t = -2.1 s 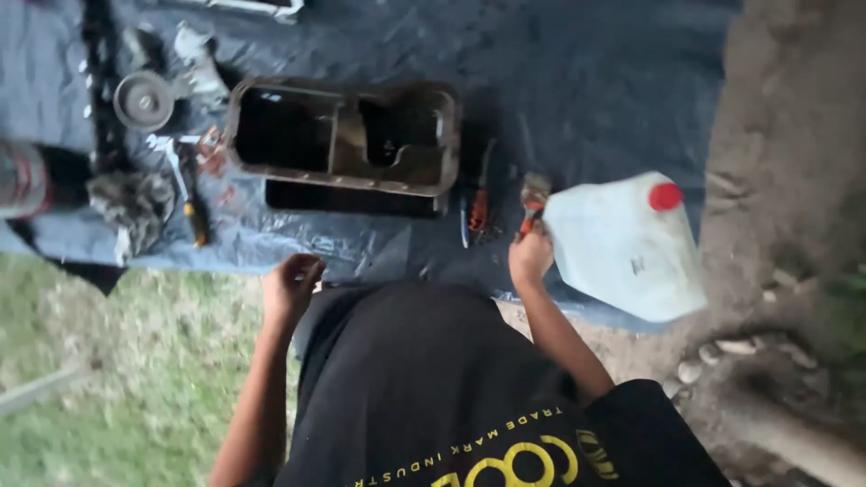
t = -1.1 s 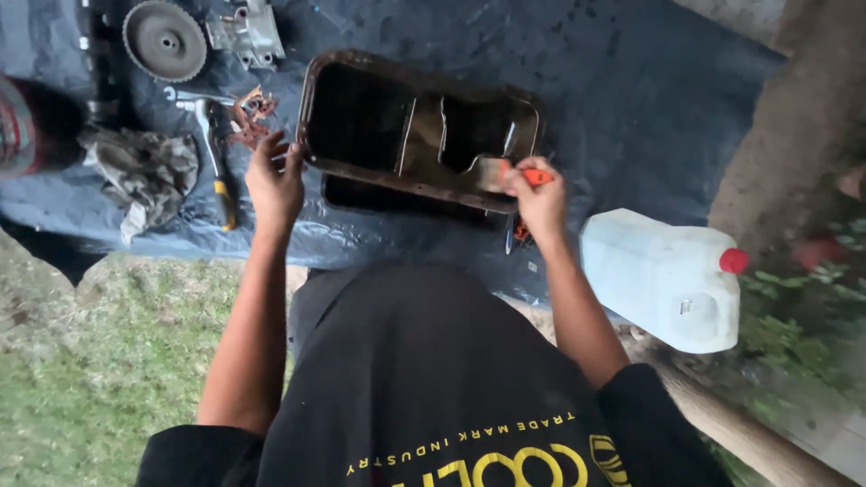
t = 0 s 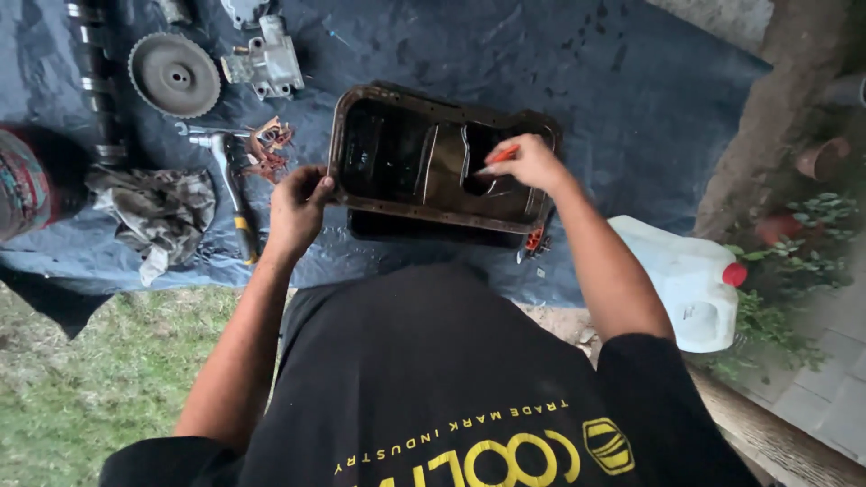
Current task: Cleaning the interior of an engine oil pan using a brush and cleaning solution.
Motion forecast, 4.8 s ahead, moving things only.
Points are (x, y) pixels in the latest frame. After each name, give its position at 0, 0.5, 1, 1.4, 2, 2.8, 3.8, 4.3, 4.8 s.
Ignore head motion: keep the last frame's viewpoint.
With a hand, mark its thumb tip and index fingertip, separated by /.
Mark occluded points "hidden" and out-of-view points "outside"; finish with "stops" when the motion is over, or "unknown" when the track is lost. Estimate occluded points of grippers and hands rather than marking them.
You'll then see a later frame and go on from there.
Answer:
orange-handled paintbrush: (497, 160) (495, 150) (492, 160) (499, 149) (532, 151) (522, 161) (458, 175) (460, 154) (457, 158)
right hand: (490, 171)/(489, 161) (481, 160)/(482, 149) (475, 170)/(478, 161) (486, 153)/(489, 145) (530, 151)/(533, 145) (512, 152)/(517, 162) (451, 184)/(449, 180) (457, 160)/(457, 159) (456, 160)/(455, 159)

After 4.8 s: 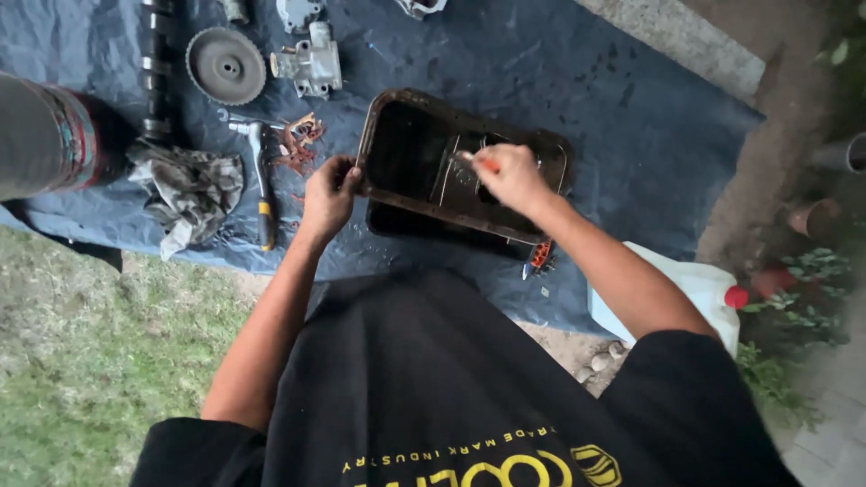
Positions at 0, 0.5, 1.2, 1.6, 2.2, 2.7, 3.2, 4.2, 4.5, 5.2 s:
orange-handled paintbrush: (476, 162) (517, 213) (481, 195) (475, 187) (474, 177) (474, 160) (465, 179) (472, 188) (524, 214) (540, 212)
right hand: (475, 164)/(474, 162) (514, 221)/(512, 218) (472, 200)/(472, 197) (465, 197)/(466, 184) (460, 191)/(459, 179) (465, 175)/(463, 166) (460, 191)/(452, 184) (467, 199)/(465, 190) (519, 224)/(515, 214) (532, 211)/(535, 203)

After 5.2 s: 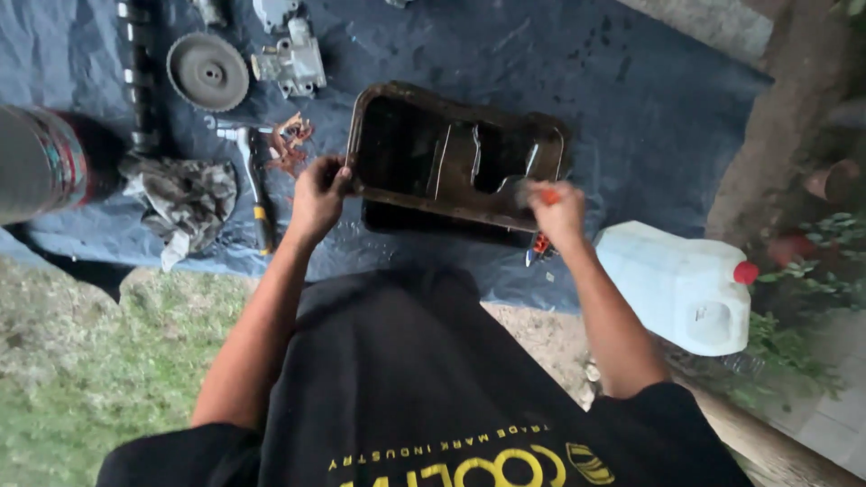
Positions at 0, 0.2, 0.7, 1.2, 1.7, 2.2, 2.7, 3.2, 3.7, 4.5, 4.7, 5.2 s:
orange-handled paintbrush: (539, 195) (533, 197) (544, 186) (532, 169) (555, 169) (545, 172) (537, 182) (548, 181) (509, 192) (409, 151) (425, 135) (420, 154)
right hand: (530, 194)/(533, 185) (518, 197)/(523, 184) (526, 184)/(530, 178) (514, 174)/(519, 163) (540, 167)/(543, 159) (538, 169)/(549, 162) (534, 184)/(532, 180) (539, 183)/(537, 178) (498, 195)/(498, 194) (416, 160)/(410, 161) (427, 138)/(422, 137) (418, 162)/(417, 159)

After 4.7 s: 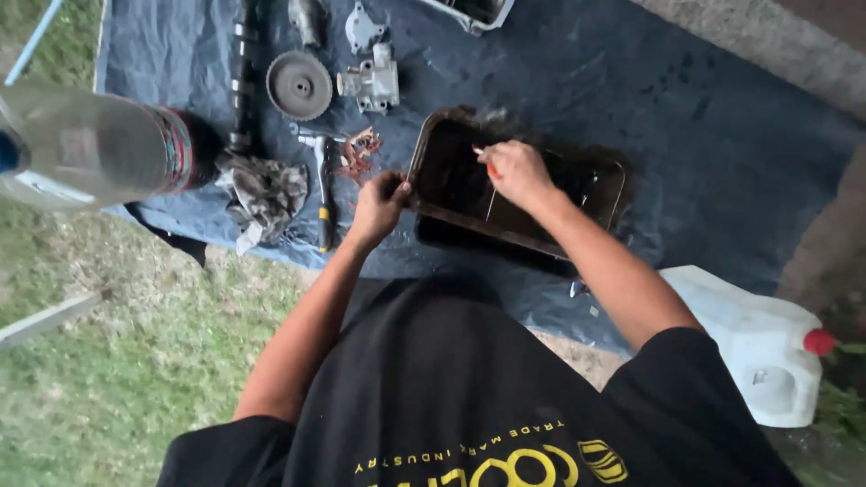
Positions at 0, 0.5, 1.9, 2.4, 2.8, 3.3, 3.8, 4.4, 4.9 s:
orange-handled paintbrush: (487, 162) (480, 180) (482, 176) (464, 179) (484, 154) (464, 184) (482, 162) (485, 151) (467, 179)
right hand: (488, 165)/(484, 163) (476, 187)/(476, 184) (481, 178)/(476, 177) (458, 186)/(458, 178) (477, 154)/(480, 148) (449, 186)/(450, 176) (474, 161)/(474, 154) (479, 148)/(480, 141) (454, 182)/(452, 172)

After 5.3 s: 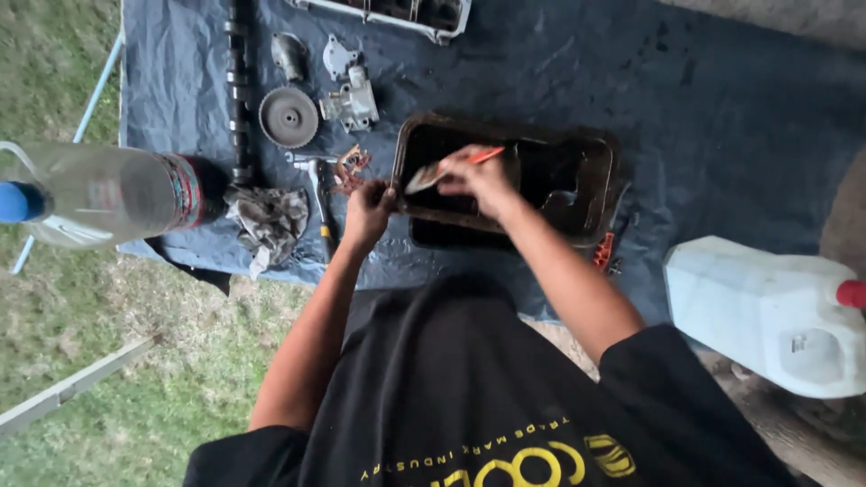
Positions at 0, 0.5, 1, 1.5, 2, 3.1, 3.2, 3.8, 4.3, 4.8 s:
orange-handled paintbrush: (452, 166) (452, 173) (499, 181) (580, 217) (482, 220) (453, 117) (435, 117) (414, 138) (412, 142) (408, 160)
dark metal engine oil pan: (503, 179) (502, 180) (504, 181) (509, 181) (512, 180) (494, 181) (490, 178) (489, 185) stops
left hand: (394, 188)/(396, 186) (394, 186)/(395, 184) (397, 186)/(398, 184) (395, 187)/(397, 186) (396, 185)/(396, 184) (407, 202)/(402, 187) (406, 202)/(402, 186) (407, 206)/(397, 197) (392, 209)/(387, 198) (379, 204)/(381, 206)
right hand: (440, 162)/(447, 162) (441, 175)/(452, 181) (481, 187)/(486, 184) (566, 226)/(574, 208) (472, 222)/(472, 205) (440, 124)/(435, 112) (421, 125)/(415, 119) (400, 150)/(404, 146) (403, 146)/(401, 141) (397, 169)/(397, 163)

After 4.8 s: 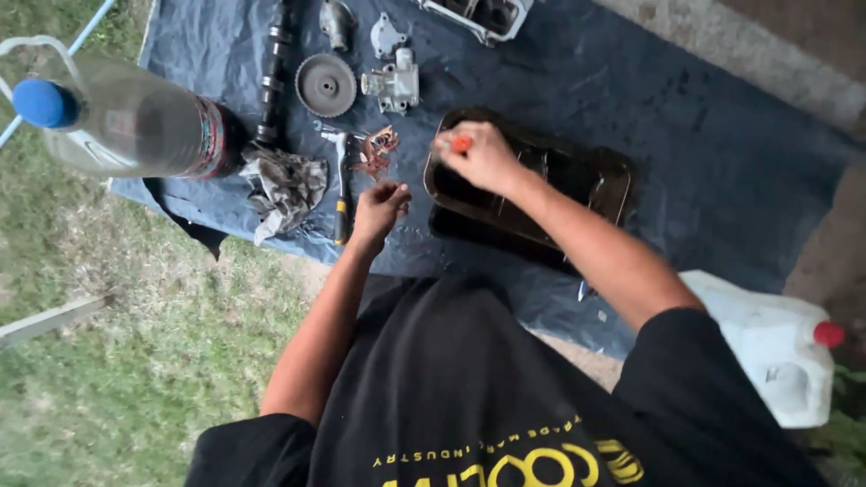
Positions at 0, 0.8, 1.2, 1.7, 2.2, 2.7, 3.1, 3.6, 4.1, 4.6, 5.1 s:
orange-handled paintbrush: (452, 145) (459, 152) (463, 156) (462, 154) (474, 128) (456, 152) (460, 187) (475, 199) (586, 237) (606, 269) (577, 260)
dark metal engine oil pan: (528, 187) (525, 180) (526, 179) (525, 178) (526, 182) (525, 181) (521, 184) (526, 182) (530, 177) (534, 168) (544, 180)
left hand: (408, 186)/(407, 188) (432, 198)/(427, 191) (433, 193)/(424, 190) (433, 195)/(426, 192) (433, 195)/(426, 193) (394, 190)/(394, 187) (420, 190)/(420, 192) (428, 193)/(425, 191) (428, 192)/(417, 169) (432, 201)/(432, 190) (450, 216)/(455, 205)
right hand: (440, 152)/(440, 146) (435, 167)/(433, 154) (450, 170)/(447, 167) (443, 166)/(446, 161) (456, 141)/(457, 133) (444, 160)/(437, 156) (457, 205)/(448, 190) (465, 205)/(469, 201) (569, 234)/(584, 231) (596, 271)/(614, 273) (558, 241)/(567, 242)

